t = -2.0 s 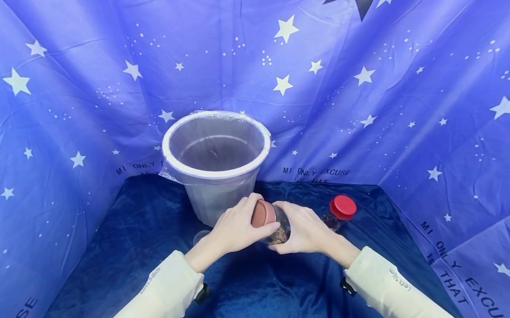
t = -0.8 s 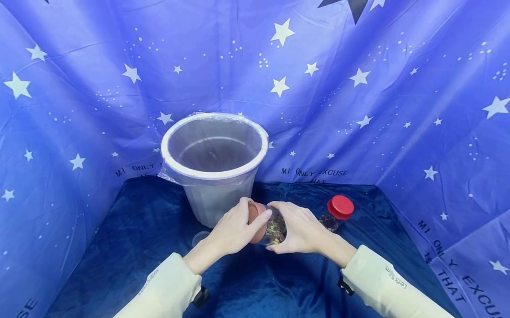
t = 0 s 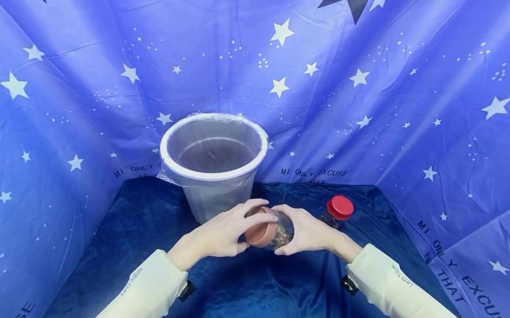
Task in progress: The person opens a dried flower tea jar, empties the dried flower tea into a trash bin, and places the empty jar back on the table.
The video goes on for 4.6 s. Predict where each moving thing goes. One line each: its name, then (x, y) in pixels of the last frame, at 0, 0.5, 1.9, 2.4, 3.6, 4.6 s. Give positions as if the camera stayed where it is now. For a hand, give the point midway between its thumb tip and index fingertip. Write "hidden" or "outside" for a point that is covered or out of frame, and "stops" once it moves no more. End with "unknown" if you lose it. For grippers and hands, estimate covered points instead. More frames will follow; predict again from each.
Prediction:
left hand: (267, 233) (266, 232) (268, 222) (270, 213) (270, 227) (272, 223)

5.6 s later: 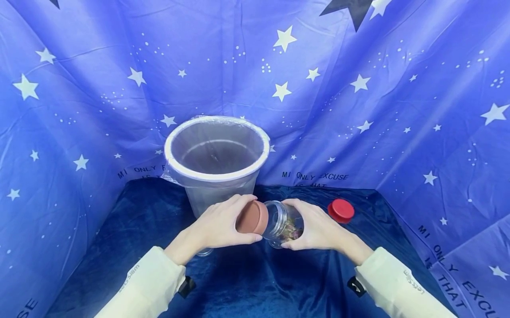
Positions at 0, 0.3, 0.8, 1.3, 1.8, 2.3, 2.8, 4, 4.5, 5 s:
terracotta-colored jar lid: (252, 220) (248, 221) (237, 226) (232, 233) (226, 247) (223, 257) (219, 265) (220, 272) (223, 270) (226, 262)
left hand: (264, 217) (260, 219) (248, 226) (241, 234) (234, 248) (231, 257) (226, 267) (227, 276) (231, 274) (237, 263)
right hand: (287, 225) (291, 223) (292, 220) (293, 220) (294, 220) (294, 221) stops

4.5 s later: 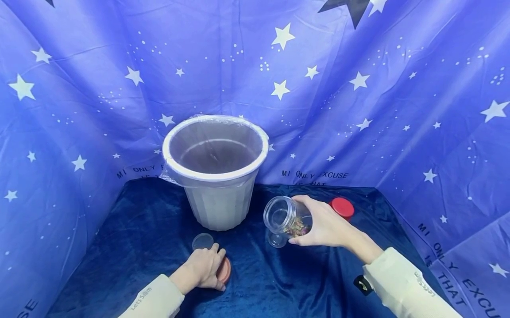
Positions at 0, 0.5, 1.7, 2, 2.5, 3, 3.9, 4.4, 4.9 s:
clear plastic jar: (288, 216) (288, 216) (294, 207) (298, 204) (301, 196) (304, 191) (305, 183) (305, 179) (303, 169)
dried flower tea: (296, 227) (297, 227) (301, 216) (303, 212) (307, 206) (309, 201) (309, 193) (309, 189) (307, 180)
left hand: (230, 273) (237, 262) (230, 244) (219, 236) (195, 215) (174, 185) (168, 140) (172, 147) (171, 148)
right hand: (296, 221) (297, 221) (304, 210) (307, 206) (311, 199) (313, 194) (314, 185) (314, 182) (313, 173)

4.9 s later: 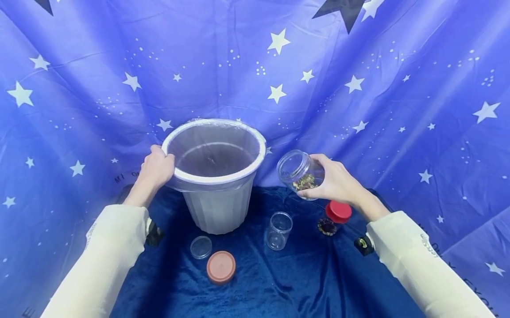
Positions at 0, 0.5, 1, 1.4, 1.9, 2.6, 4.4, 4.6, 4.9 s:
clear plastic jar: (300, 171) (299, 159) (294, 148) (287, 141) (277, 138) (263, 139) (251, 141) (250, 141) (246, 144)
dried flower tea: (304, 182) (304, 170) (301, 158) (295, 153) (288, 146) (275, 144) (257, 145) (256, 145) (253, 148)
right hand: (310, 175) (309, 163) (304, 151) (299, 144) (288, 139) (277, 138) (263, 135) (263, 134) (257, 133)

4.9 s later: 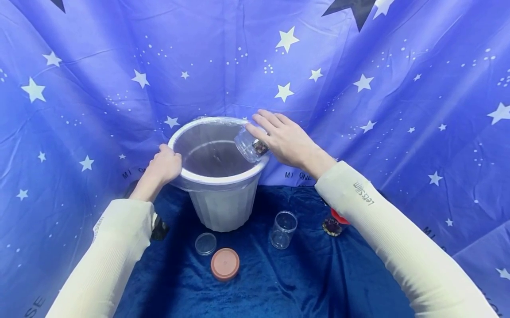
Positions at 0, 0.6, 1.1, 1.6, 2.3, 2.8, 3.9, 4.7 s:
clear plastic jar: (253, 143) (250, 145) (254, 142) (263, 140) (260, 139) (252, 143) (250, 140) (252, 138)
dried flower tea: (260, 147) (259, 150) (259, 150) (263, 149) (261, 151) (261, 148) (250, 154) (249, 152)
right hand: (264, 132) (261, 135) (267, 134) (277, 137) (273, 138) (267, 136) (263, 137) (266, 131)

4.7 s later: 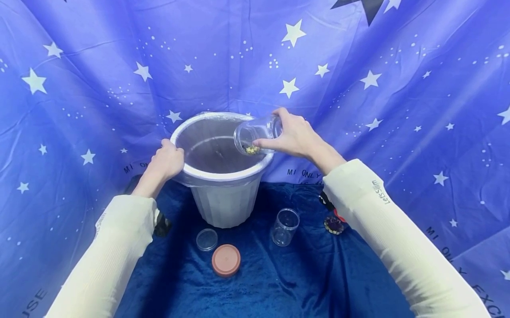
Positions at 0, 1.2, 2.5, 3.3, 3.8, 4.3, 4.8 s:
clear plastic jar: (257, 135) (246, 144) (242, 143) (241, 142) (243, 143) (248, 143) (250, 140)
right hand: (270, 128) (247, 134) (243, 130) (241, 135) (244, 136) (252, 132) (262, 135)

